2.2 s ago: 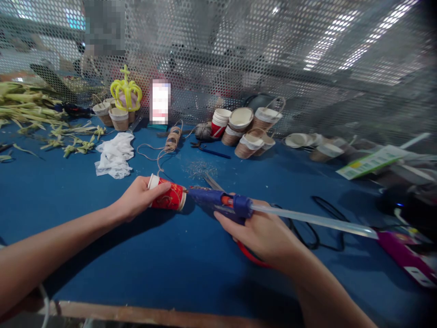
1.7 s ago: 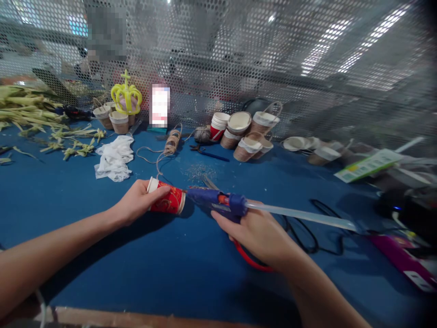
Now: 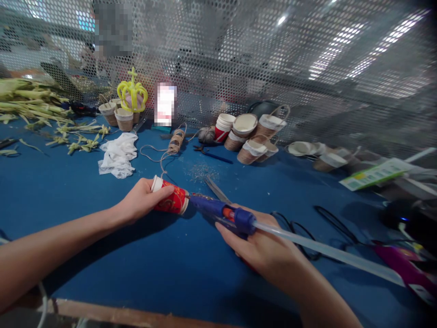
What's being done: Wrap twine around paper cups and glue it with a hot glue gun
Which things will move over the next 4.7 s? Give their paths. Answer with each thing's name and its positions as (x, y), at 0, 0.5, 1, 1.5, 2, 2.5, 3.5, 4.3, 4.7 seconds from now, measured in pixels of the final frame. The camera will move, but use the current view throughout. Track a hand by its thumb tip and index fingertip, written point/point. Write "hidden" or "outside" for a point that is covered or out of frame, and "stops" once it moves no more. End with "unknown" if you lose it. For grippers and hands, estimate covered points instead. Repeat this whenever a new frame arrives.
blue hot glue gun: (226, 215) (226, 219) (224, 223) (225, 221) (229, 214) (229, 209) (226, 204) (226, 201) (228, 205)
right hand: (219, 222)/(223, 228) (219, 224)/(219, 227) (221, 229)/(222, 237) (220, 227)/(221, 230) (224, 221)/(229, 231) (223, 216)/(230, 232) (219, 215)/(234, 236) (219, 214)/(237, 237) (221, 217)/(241, 242)

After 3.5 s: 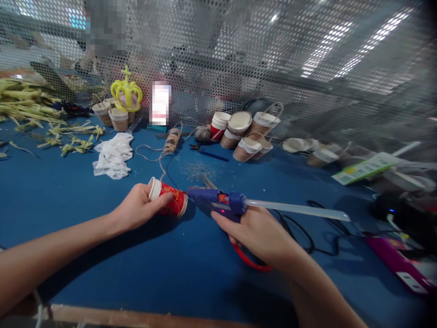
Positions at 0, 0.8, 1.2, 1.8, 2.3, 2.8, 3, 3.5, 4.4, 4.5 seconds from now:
red paper cup: hidden (169, 199) (169, 198) (168, 198) (166, 193) (169, 197) (172, 205) (172, 207) (172, 213) (172, 212)
blue hot glue gun: (221, 201) (220, 199) (221, 203) (226, 213) (243, 165) (237, 171) (234, 175) stops
jute twine strand: (160, 162) (160, 162) (160, 162) (160, 162) (160, 162) (160, 162) (160, 162) (196, 178) (197, 182) (197, 182)
right hand: (216, 213)/(230, 233) (216, 212)/(233, 234) (218, 215)/(237, 239) (218, 224)/(233, 242) (233, 169)/(238, 179) unknown

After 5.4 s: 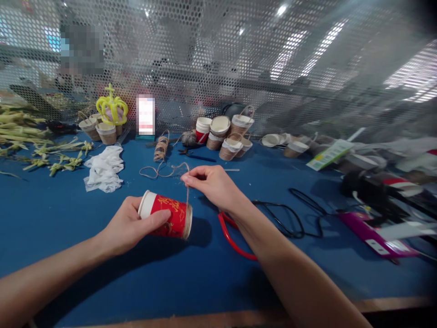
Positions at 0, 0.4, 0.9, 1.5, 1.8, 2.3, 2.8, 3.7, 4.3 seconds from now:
red paper cup: (167, 216) (166, 215) (163, 210) (155, 199) (157, 200) (158, 198) (164, 194) (166, 210) (164, 213)
jute twine strand: (188, 187) (185, 191) (176, 182) (158, 174) (157, 174) (158, 173) (158, 171) (162, 183) (161, 184)
left hand: (172, 212)/(168, 219) (169, 212)/(165, 221) (166, 202)/(164, 206) (157, 184)/(158, 191) (160, 187)/(162, 192) (163, 190)/(165, 191) (165, 197)/(172, 196) (170, 208)/(175, 217) (169, 206)/(159, 220)
right hand: (182, 178)/(182, 182) (180, 183)/(180, 187) (174, 191)/(174, 196) (172, 202)/(172, 200) (178, 203)/(177, 206) (179, 203)/(178, 207) (185, 194)/(188, 199) (180, 198)/(162, 196) (177, 197)/(161, 201)

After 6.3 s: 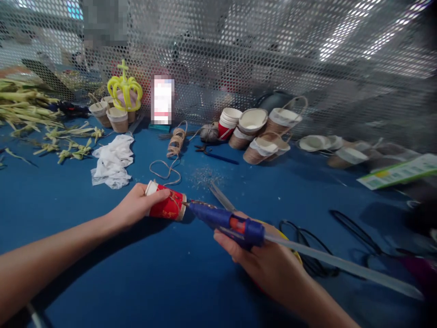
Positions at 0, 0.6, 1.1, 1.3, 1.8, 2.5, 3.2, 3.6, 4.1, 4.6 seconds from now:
blue hot glue gun: (230, 225) (229, 233) (229, 237) (229, 237) (230, 230) (228, 225) (231, 233) (231, 232) (232, 230) (229, 220)
left hand: (173, 191)/(171, 203) (171, 191)/(170, 203) (172, 191)/(174, 203) (172, 192)/(174, 204) (172, 197)/(171, 209) (173, 198)/(172, 211) (173, 196)/(168, 211) (174, 194)/(175, 208) (174, 200)/(176, 211) (173, 203)/(171, 218)
right hand: (219, 234)/(221, 234) (218, 238)/(223, 241) (219, 242)/(225, 245) (218, 242)/(225, 247) (219, 236)/(223, 238) (217, 230)/(222, 234) (219, 238)/(227, 241) unknown

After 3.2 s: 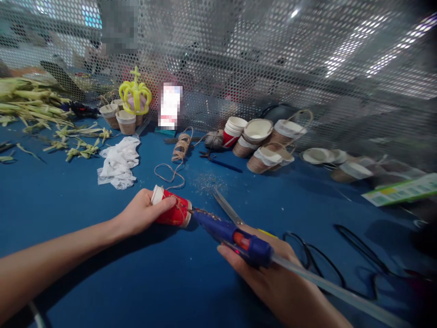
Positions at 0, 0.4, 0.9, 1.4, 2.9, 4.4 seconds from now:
blue hot glue gun: (236, 240) (236, 239) (237, 237) (234, 226) (238, 232) (239, 243)

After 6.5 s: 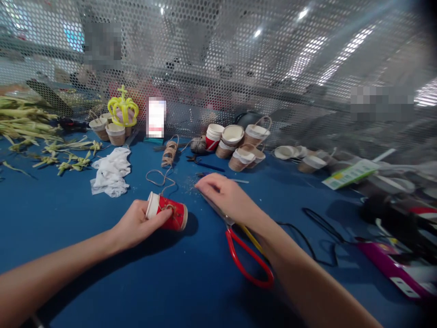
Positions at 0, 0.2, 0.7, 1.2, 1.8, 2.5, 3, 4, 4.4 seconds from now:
red paper cup: (168, 212) (173, 225) (171, 225) (170, 221) (169, 224) (169, 223) (168, 222) (166, 218) (162, 206)
jute twine strand: (165, 182) (165, 182) (166, 196) (194, 195) (194, 196) (191, 199) (188, 201) (173, 184) (170, 181)
left hand: (170, 211)/(168, 224) (173, 230)/(157, 246) (174, 230)/(159, 243) (175, 211)/(166, 226) (175, 211)/(165, 226) (173, 219)/(164, 238) (169, 221)/(151, 247) (169, 206)/(170, 223) (163, 195)/(166, 204)
right hand: (198, 183)/(199, 190) (169, 198)/(167, 221) (171, 208)/(172, 210) (197, 183)/(194, 181) (196, 184)/(193, 181) (191, 191)/(187, 189) (188, 197)/(182, 195) (183, 203)/(178, 203) (187, 193)/(180, 188)

